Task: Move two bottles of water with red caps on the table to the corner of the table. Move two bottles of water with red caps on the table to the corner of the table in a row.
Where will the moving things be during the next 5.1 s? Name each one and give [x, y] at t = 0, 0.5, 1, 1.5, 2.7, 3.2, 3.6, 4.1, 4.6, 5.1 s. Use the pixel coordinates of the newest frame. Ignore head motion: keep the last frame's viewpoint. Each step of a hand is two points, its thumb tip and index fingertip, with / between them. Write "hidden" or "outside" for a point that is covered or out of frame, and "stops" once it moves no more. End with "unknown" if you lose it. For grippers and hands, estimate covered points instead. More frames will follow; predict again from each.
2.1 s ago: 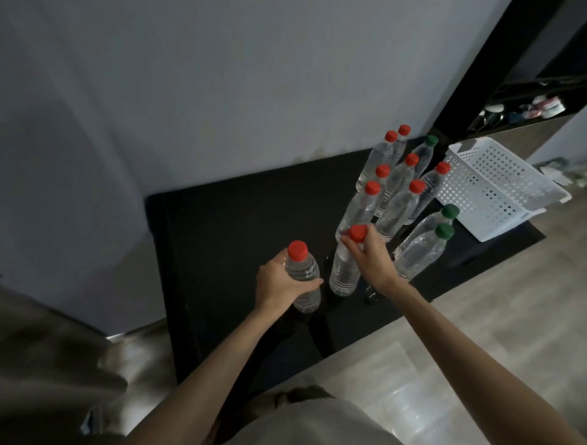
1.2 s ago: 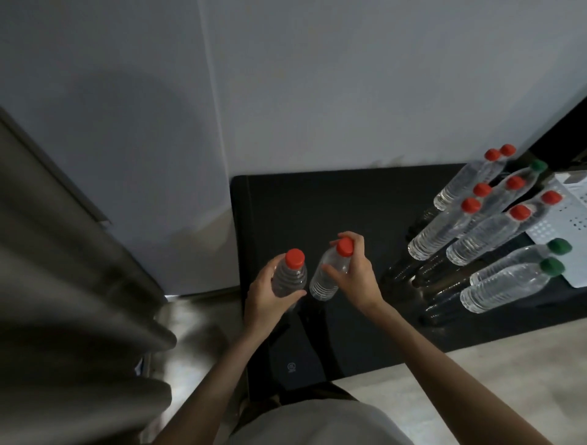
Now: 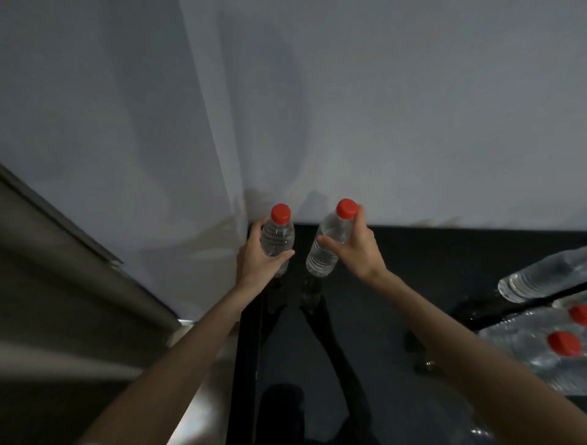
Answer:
red-capped water bottle: [277, 240] [279, 198] stops
red-capped water bottle: [330, 239] [309, 201] [307, 202] stops
red-capped water bottle: [523, 347] [523, 347] [523, 347] [523, 347] [523, 347] [523, 347] [522, 354] [510, 353] [409, 332] [350, 334]
red-capped water bottle: [541, 323] [541, 323] [541, 323] [541, 323] [541, 323] [541, 323] [541, 323] [553, 341] [477, 326] [413, 316]
left hand: [294, 254]/[273, 225] [298, 205]/[282, 185] [287, 214]/[269, 198] [282, 214]/[269, 205] [448, 357]/[455, 312] [578, 377]/[550, 311] [575, 376]/[528, 309] [550, 374]/[525, 341] [440, 349]/[413, 314] [375, 348]/[352, 316]
right hand: [318, 238]/[341, 213] [298, 200]/[312, 179] [298, 211]/[313, 177] [296, 211]/[314, 179] [564, 404]/[571, 367] outside outside/[582, 299] [563, 315]/[580, 310] [481, 310]/[484, 297] [413, 301]/[413, 284]

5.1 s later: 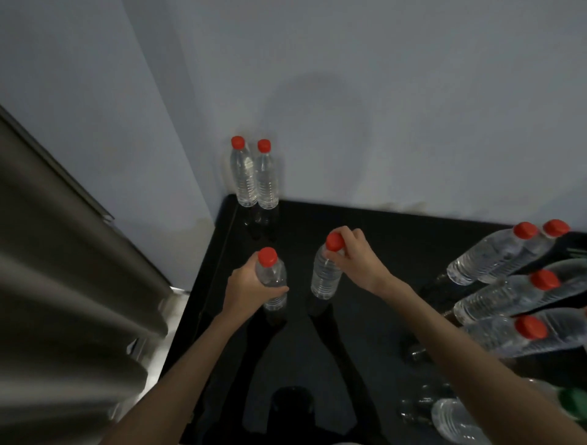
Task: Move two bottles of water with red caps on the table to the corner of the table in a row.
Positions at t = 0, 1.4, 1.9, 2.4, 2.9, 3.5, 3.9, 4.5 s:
red-capped water bottle: [271, 279] [291, 179] [295, 177] [296, 190] [290, 182] [290, 176] stops
red-capped water bottle: [327, 268] [315, 183] [318, 177] [319, 181] [311, 176] stops
left hand: [288, 291]/[273, 263] [307, 180]/[293, 162] [307, 179]/[293, 161] [285, 200]/[293, 218] [286, 196]/[295, 201] [285, 183]/[288, 189] [322, 181]/[325, 168] [501, 267]/[499, 242]
right hand: [324, 252]/[329, 239] [304, 181]/[320, 164] [306, 177]/[320, 160] [306, 183]/[326, 167] [298, 181]/[319, 166] [319, 176]/[327, 164] [372, 190]/[372, 169] [563, 262]/[567, 236]

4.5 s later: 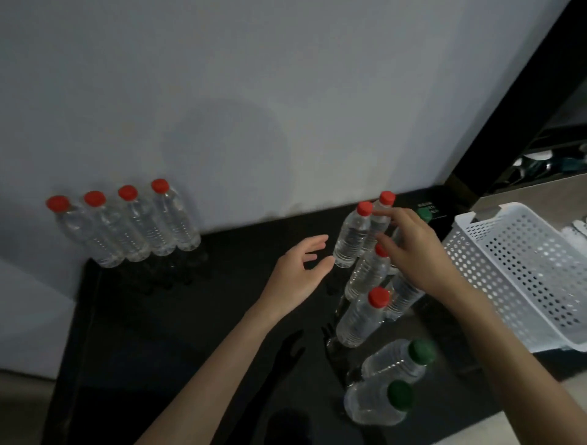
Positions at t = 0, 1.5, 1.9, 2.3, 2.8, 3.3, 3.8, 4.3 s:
red-capped water bottle: [361, 318] [238, 324] [155, 333] [142, 335] [137, 330] [165, 275] [204, 226] [207, 232]
red-capped water bottle: [368, 273] [293, 290] [213, 300] [206, 296] [204, 289] [213, 245] [224, 210] [224, 211]
left hand: [333, 257]/[330, 233] [259, 333]/[241, 311] [172, 341]/[153, 314] [159, 343]/[136, 319] [161, 335]/[117, 308] [178, 274]/[151, 249] [216, 223]/[194, 205] [210, 240]/[195, 230]
right hand: [377, 235]/[374, 211] [285, 272]/[287, 260] [203, 281]/[209, 270] [195, 282]/[201, 259] [188, 300]/[199, 259] [200, 245]/[214, 212] [212, 211]/[224, 185] [214, 216]/[221, 187]

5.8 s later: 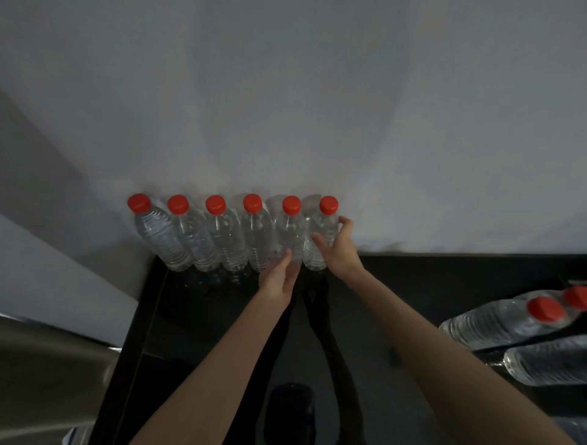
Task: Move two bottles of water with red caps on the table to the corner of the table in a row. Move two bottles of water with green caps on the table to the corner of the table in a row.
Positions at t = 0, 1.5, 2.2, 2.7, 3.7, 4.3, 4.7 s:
green-capped water bottle: outside outside outside outside outside [158, 382] [136, 293]
green-capped water bottle: outside outside outside outside outside [210, 368] [180, 287]
left hand: [291, 251]/[291, 251] [352, 422]/[360, 360] outside outside outside [182, 398]/[151, 358] [156, 301]/[133, 268]
right hand: [313, 234]/[334, 217] outside/[511, 405] outside outside outside [191, 388]/[201, 336] [169, 293]/[179, 258]

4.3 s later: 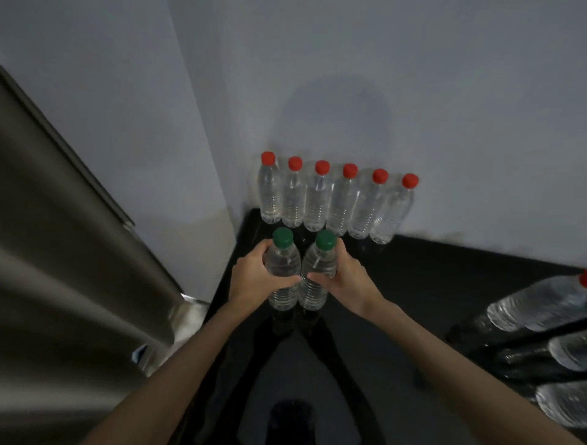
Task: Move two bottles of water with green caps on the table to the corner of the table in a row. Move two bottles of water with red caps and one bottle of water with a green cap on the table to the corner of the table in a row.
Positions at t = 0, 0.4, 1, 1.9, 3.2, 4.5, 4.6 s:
green-capped water bottle: [283, 270] [263, 219] [262, 201] [263, 206] stops
green-capped water bottle: [317, 271] [297, 223] [291, 211] stops
green-capped water bottle: [569, 351] [569, 351] [569, 351] [569, 351] [569, 351] outside outside
left hand: [302, 280]/[283, 252] [277, 225]/[261, 201] [279, 207]/[264, 184] [266, 217]/[259, 210] outside [577, 322]/[564, 285] [577, 324]/[554, 287]
right hand: [310, 274]/[319, 243] [288, 220]/[298, 197] [274, 207]/[294, 179] [275, 211]/[296, 186] outside outside outside

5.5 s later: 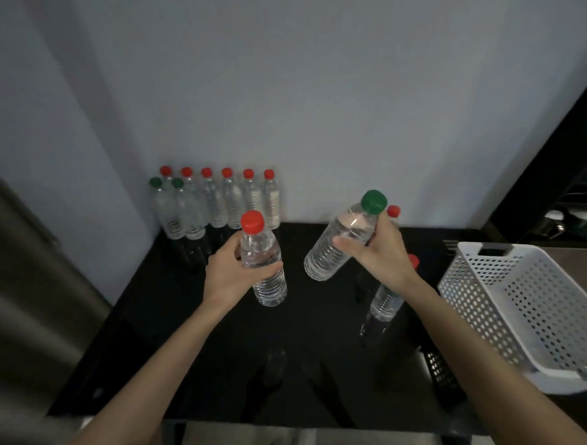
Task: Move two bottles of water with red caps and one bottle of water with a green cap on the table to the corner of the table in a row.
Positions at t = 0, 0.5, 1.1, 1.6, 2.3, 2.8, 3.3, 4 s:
red-capped water bottle: [262, 260] [167, 276] [158, 246] [172, 240] [177, 247] [182, 225] [222, 205] [218, 201]
green-capped water bottle: [342, 237] [226, 262] [206, 223] [207, 208] stops
left hand: [281, 268]/[262, 237] [177, 279]/[162, 256] [161, 246]/[152, 226] [173, 242]/[169, 222] [162, 261]/[162, 247] [192, 261]/[188, 243] [232, 233]/[223, 221] [222, 230]/[224, 222]
right hand: [335, 240]/[349, 216] [215, 264]/[227, 238] [191, 221]/[206, 202] [192, 205]/[206, 188] [162, 201]/[172, 195] [173, 212]/[181, 207] [221, 192]/[225, 189] [221, 193]/[224, 180]

